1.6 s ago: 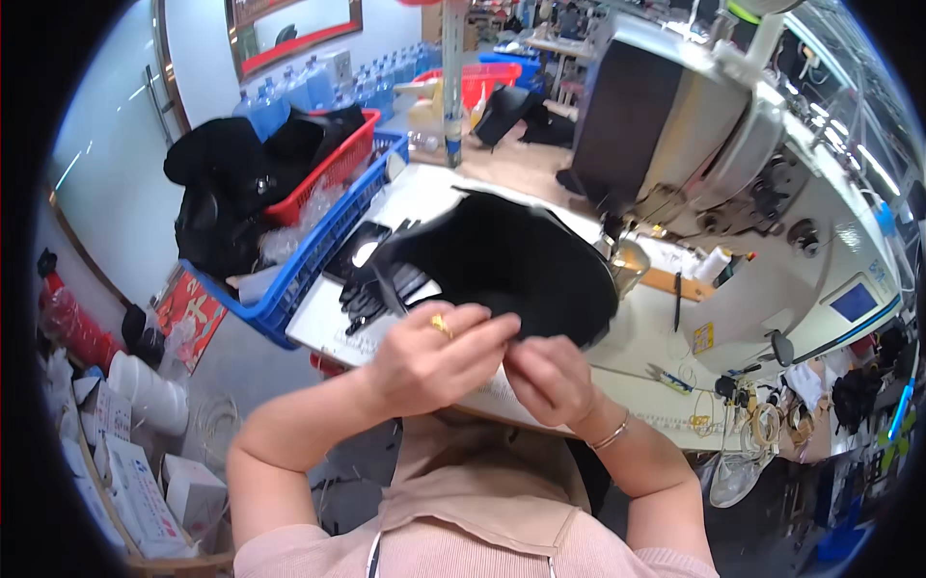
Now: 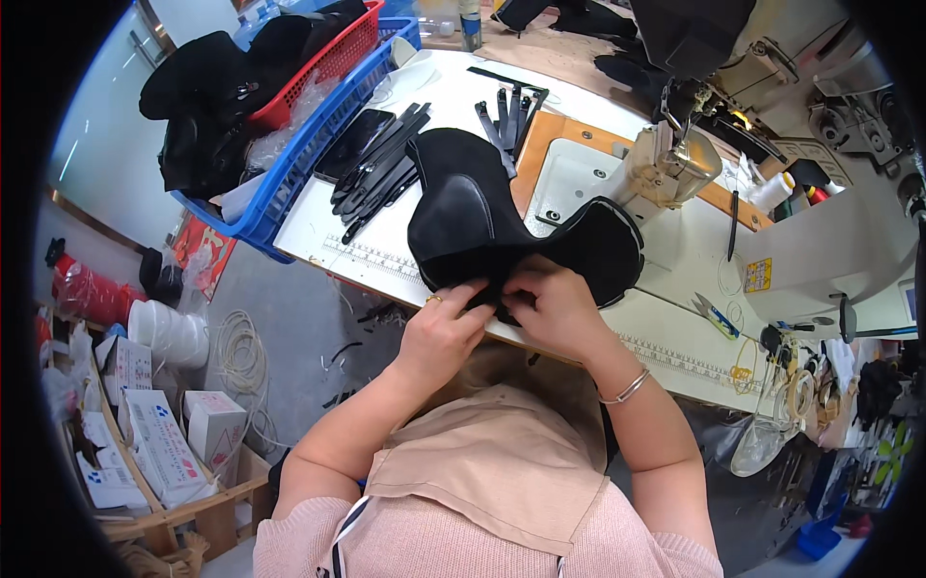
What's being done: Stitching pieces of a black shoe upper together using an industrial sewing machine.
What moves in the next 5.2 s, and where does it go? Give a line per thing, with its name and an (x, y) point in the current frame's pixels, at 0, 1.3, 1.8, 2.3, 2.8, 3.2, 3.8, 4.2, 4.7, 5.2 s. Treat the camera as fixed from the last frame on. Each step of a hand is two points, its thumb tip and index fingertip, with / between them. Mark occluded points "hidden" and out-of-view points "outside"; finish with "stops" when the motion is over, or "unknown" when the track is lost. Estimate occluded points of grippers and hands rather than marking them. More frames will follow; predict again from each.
black shoe upper: (509, 249) (512, 252) (512, 254) (514, 252) (514, 255) (511, 272) (545, 194) (560, 152) (563, 137) (594, 168)
left hand: (479, 319)/(487, 307) (478, 311)/(466, 265) (483, 321)/(491, 301) (481, 325)/(493, 301) (471, 327)/(493, 295) (475, 344)/(491, 328) (439, 197)/(451, 190) (474, 88)/(461, 81) (505, 21)/(489, 6) (586, 31)/(584, 17)
right hand: (514, 302)/(511, 290) (512, 340)/(500, 305) (526, 345)/(513, 315) (525, 327)/(516, 310) (522, 343)/(517, 322) (515, 361)/(508, 337) (566, 234)/(573, 226) (640, 183)/(626, 182) (602, 171)/(597, 175) (635, 185)/(631, 199)

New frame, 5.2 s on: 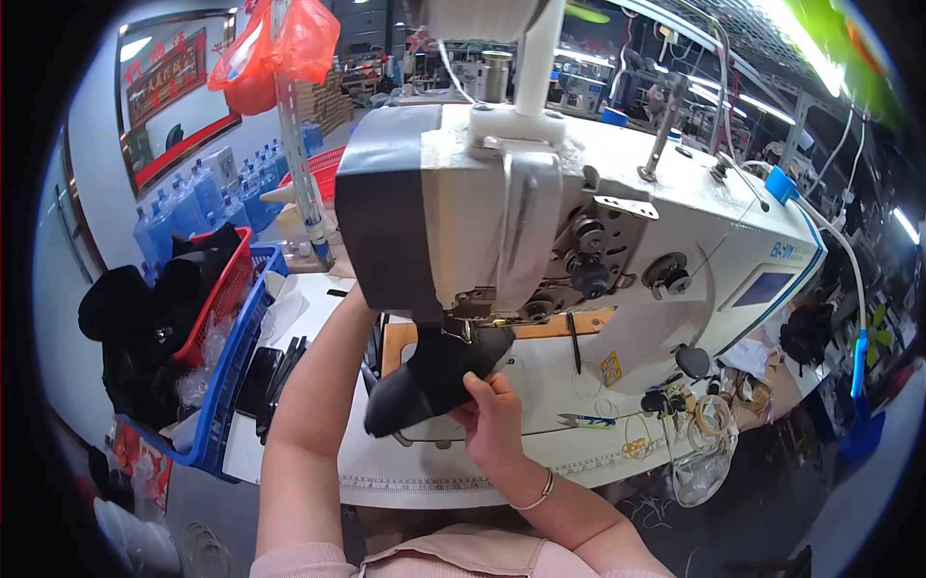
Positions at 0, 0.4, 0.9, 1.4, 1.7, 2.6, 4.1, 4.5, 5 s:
black shoe upper: (437, 370) (431, 376) (432, 378) (435, 378) (435, 380) (449, 352) (444, 347) (374, 378) (379, 380)
left hand: (403, 251)/(400, 237) (421, 240)/(416, 224) (434, 242)/(432, 225) (446, 245)/(445, 226) (446, 262)/(447, 240) (463, 384)/(479, 368) (462, 381)/(472, 370) (451, 368)/(455, 360) (455, 363)/(458, 352)
right hand: (468, 373)/(470, 384) (469, 379)/(466, 381) (473, 384)/(468, 382) (474, 387)/(470, 381) (474, 386)/(471, 384) (517, 386)/(515, 379) (526, 356)/(504, 340) (597, 353)/(591, 338) (537, 349)/(534, 338)

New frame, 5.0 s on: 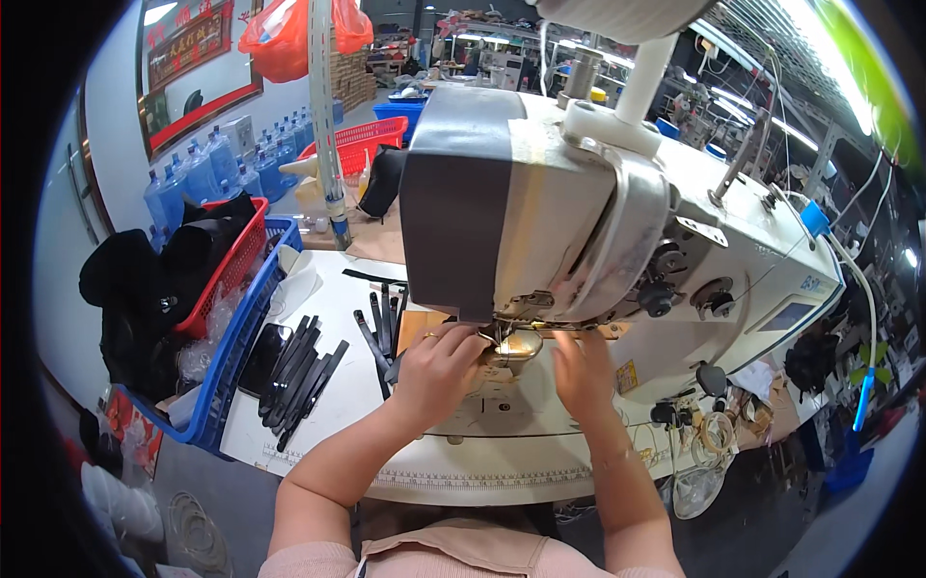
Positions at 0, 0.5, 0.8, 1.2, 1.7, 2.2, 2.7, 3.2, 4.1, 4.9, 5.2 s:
black shoe upper: (396, 367) (476, 354) (474, 357) (476, 359) (479, 355) (479, 353) (483, 349) (475, 336) (542, 352) (562, 388) (562, 373)
left hand: (477, 355)/(482, 345) (473, 402)/(488, 383) (470, 407)/(486, 390) (469, 405)/(484, 391) (472, 402)/(485, 388) (470, 396)/(487, 383) (476, 391)/(492, 376) (471, 361)/(488, 353) (447, 326)/(457, 318) (490, 368)/(489, 362) (484, 336)/(486, 334)
right hand: (558, 348)/(556, 337) (546, 354)/(529, 333) (542, 360)/(527, 338) (542, 364)/(529, 339) (544, 359)/(531, 336) (544, 355)/(529, 333) (549, 349)/(531, 332) (553, 345)/(549, 333) (564, 329)/(559, 312) (615, 418)/(655, 382) (634, 376)/(640, 356)

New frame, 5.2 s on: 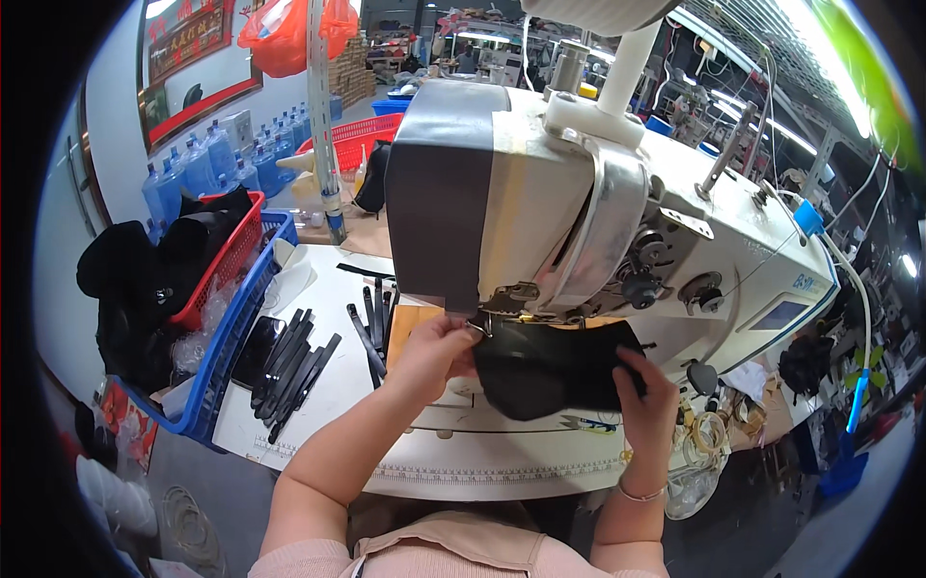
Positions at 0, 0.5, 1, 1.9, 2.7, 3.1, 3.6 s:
left hand: (475, 329)/(477, 328) (478, 340)/(474, 336) stops
right hand: (625, 373)/(631, 353) (617, 404)/(615, 385) (621, 373)/(620, 354) (715, 373)/(722, 367) (668, 385)/(686, 367) (625, 398)/(644, 370) (613, 437)/(620, 417)

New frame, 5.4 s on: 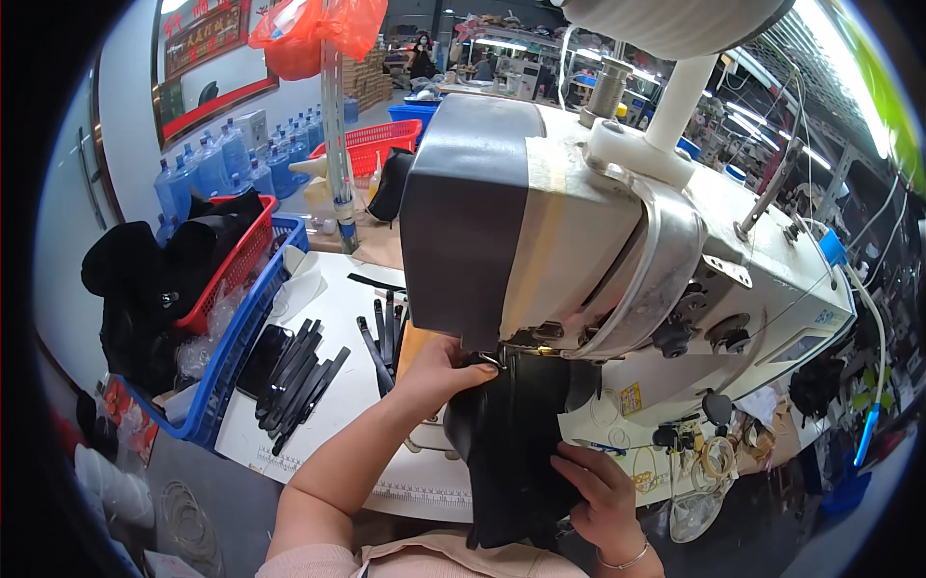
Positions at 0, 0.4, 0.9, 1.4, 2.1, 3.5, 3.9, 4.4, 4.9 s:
black shoe upper: (518, 436) (517, 435) (525, 428) (532, 424) (527, 426) (573, 394) stops
left hand: (495, 368)/(494, 346) (494, 360)/(497, 335) (499, 359)/(498, 337) (505, 359)/(506, 339) (485, 325)/(490, 314) (490, 362)/(488, 358) stops
right hand: (584, 493)/(557, 457) (581, 491)/(558, 450) (684, 423)/(709, 401) (684, 417)/(708, 401) (601, 477)/(584, 440) (680, 391)/(681, 377) (697, 413)/(714, 399) stops

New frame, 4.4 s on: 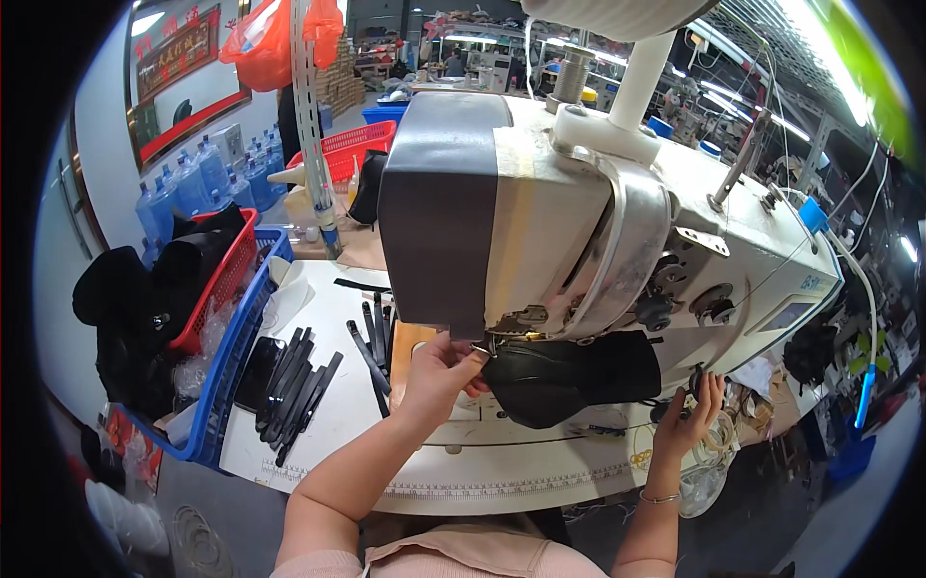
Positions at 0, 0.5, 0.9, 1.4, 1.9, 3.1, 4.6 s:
black shoe upper: (567, 376) (566, 376) (566, 376) (556, 401) (548, 407) (509, 421) (406, 488)
left hand: (481, 352)/(479, 350) (482, 353)/(477, 354) (479, 351)/(475, 348) (487, 365)/(481, 346) (484, 363)/(481, 340) (485, 357)/(485, 337) (389, 463)/(407, 434)
right hand: (686, 390)/(707, 374) (688, 389)/(713, 374) (638, 392)/(659, 365) (609, 467)/(612, 445) (617, 422)/(603, 402) (568, 468)/(553, 459) (557, 454)/(559, 423)

